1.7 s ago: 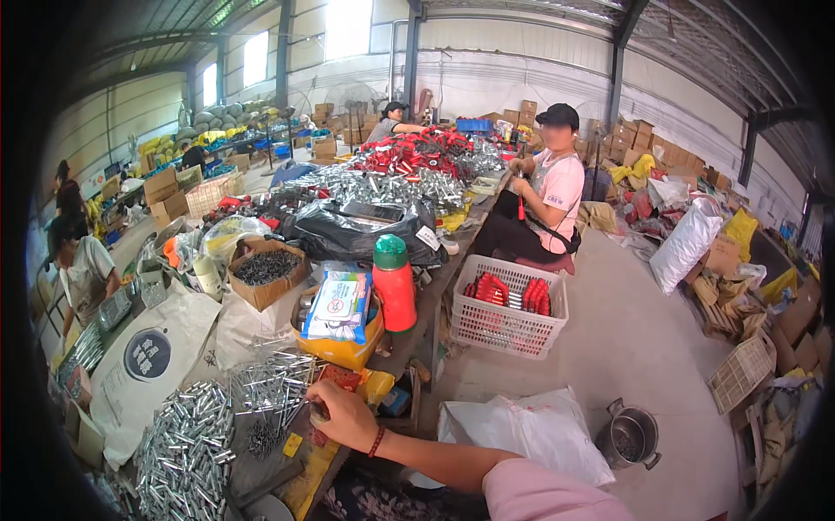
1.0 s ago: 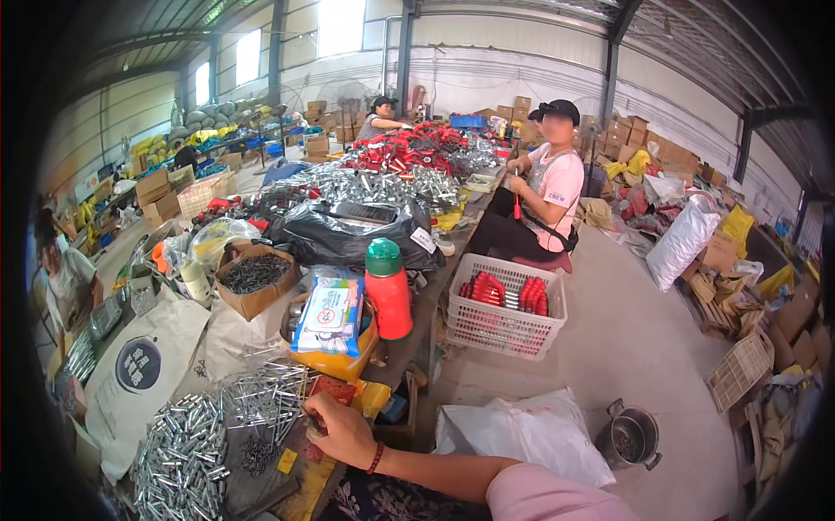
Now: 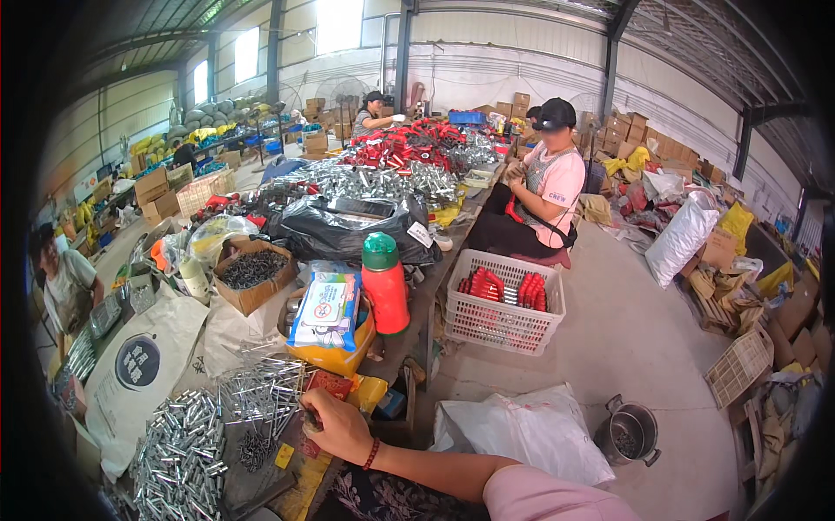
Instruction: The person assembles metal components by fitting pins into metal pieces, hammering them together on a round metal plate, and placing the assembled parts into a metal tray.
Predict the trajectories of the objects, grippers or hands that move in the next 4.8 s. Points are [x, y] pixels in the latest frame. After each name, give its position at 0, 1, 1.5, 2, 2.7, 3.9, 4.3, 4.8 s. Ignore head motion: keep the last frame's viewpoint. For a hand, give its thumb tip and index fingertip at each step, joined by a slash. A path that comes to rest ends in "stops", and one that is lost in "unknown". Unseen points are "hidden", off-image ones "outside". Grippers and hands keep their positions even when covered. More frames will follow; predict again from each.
thin metal rod: hidden hidden hidden [290, 458] outside stops
right hand: [304, 423]/[307, 402] [306, 422]/[310, 402] [305, 423]/[300, 404] [306, 461]/[286, 456] outside [284, 474]/[265, 472] [273, 463]/[260, 459] [276, 510]/[260, 505]

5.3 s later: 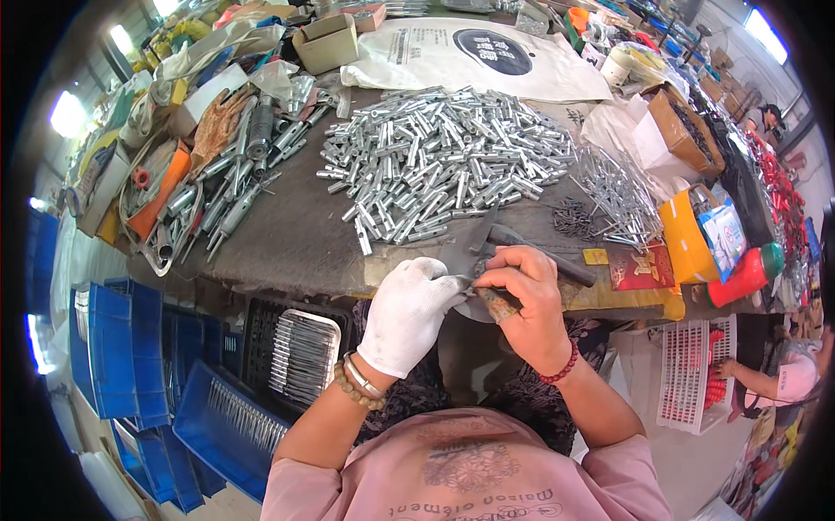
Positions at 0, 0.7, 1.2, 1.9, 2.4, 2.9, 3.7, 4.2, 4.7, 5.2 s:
dark-handled hammer: [530, 249] [530, 249] [517, 253] [509, 290] [536, 263] stops
silver metal cylinder: [462, 289] [455, 292] [457, 295] [458, 290] [457, 295] [462, 287] [414, 306] hidden hidden hidden
thin metal rod: hidden hidden [492, 302] [488, 296] [492, 299] [478, 325] [431, 356] hidden hidden hidden
left hand: [459, 302]/[456, 291] [456, 300]/[453, 291] [454, 305]/[453, 293] [452, 299]/[458, 286] [456, 306]/[457, 293] [439, 295]/[436, 270] [419, 333]/[390, 291] [286, 376]/[275, 374] [285, 377]/[274, 372] [327, 258]/[309, 229]
right hand: [492, 299]/[483, 284] [482, 317]/[477, 293] [525, 280]/[524, 247] [551, 320]/[529, 287] [542, 294]/[531, 266] [489, 354]/[484, 332] [506, 346]/[501, 313] [541, 275]/[558, 242] [542, 278]/[552, 245] [526, 293]/[529, 266]

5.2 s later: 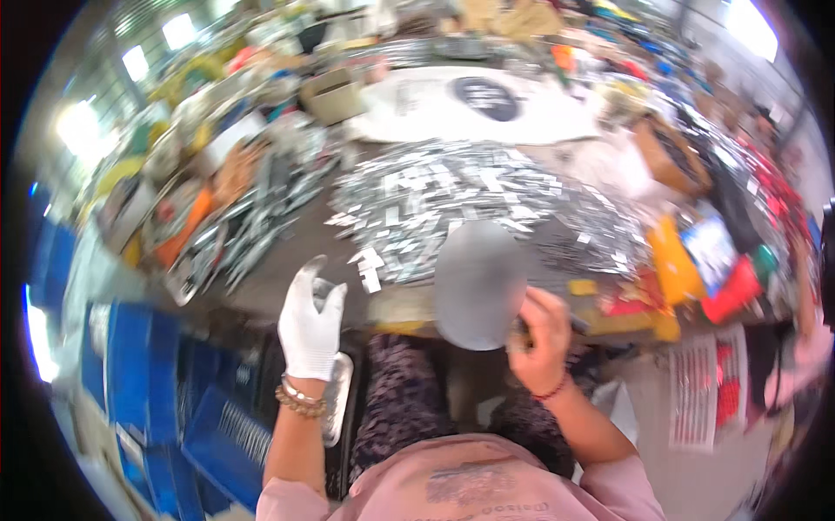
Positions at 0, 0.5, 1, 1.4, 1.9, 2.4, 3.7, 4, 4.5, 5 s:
silver metal cylinder: hidden [380, 279] [451, 325] [458, 319] stops
left hand: [336, 292]/[320, 265] [381, 281]/[378, 259] [453, 329]/[450, 316] [452, 328]/[452, 316] [449, 331]/[452, 318] [453, 331]/[454, 317] [453, 329]/[456, 317] [451, 331]/[454, 320] [452, 330]/[455, 319] [458, 327]/[452, 319]
right hand: [516, 321]/[516, 295] [608, 281]/[611, 269] [600, 293]/[600, 281] [521, 335]/[513, 324] [511, 334]/[503, 328] [553, 293]/[549, 278] [503, 320]/[500, 306] [489, 326]/[479, 317] [490, 330]/[477, 319] [492, 323]/[478, 314]

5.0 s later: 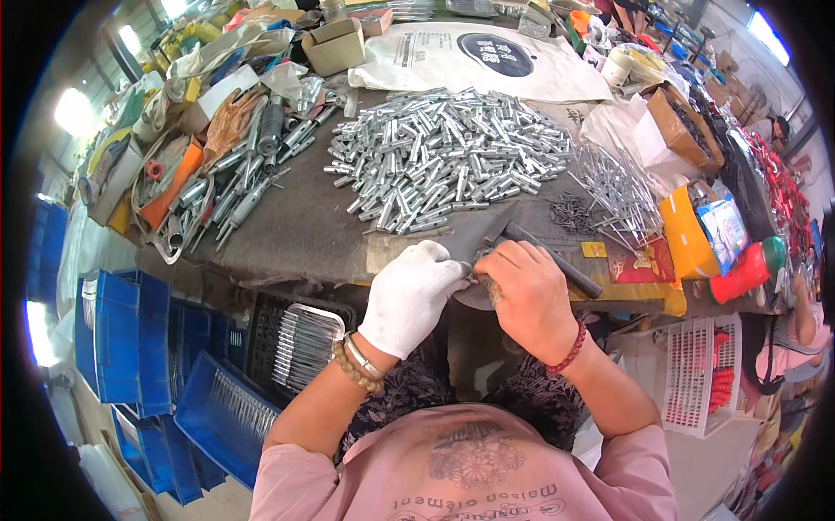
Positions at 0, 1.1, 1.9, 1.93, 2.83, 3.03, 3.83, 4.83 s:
dark-handled hammer: [545, 253] [545, 253] [521, 260] [516, 266] [537, 246] [551, 236] [551, 236] [524, 272]
left hand: [462, 286]/[455, 277] [459, 285]/[459, 272] [458, 288]/[459, 275] [459, 288]/[458, 276] [449, 290]/[474, 265] [448, 289]/[475, 268] [444, 291]/[466, 270] [453, 294]/[459, 279]
right hand: [499, 281]/[484, 271] [501, 279]/[485, 269] [548, 303]/[524, 262] [546, 307]/[520, 267] [551, 275]/[535, 238] [532, 292]/[530, 280] [536, 278]/[527, 256] [555, 306]/[534, 269]

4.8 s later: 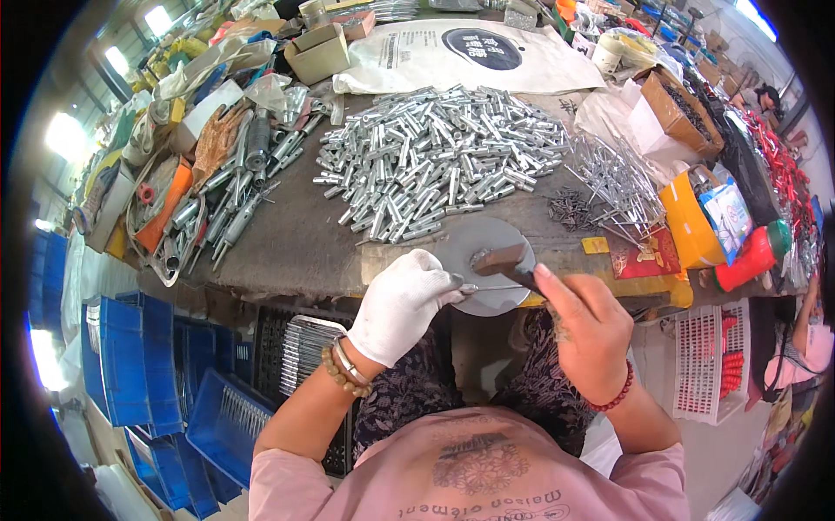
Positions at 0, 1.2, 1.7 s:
dark-handled hammer: [522, 276] [537, 237] [531, 242]
right hand: [557, 308]/[533, 273] [532, 295]/[532, 289] [561, 273]/[548, 233]

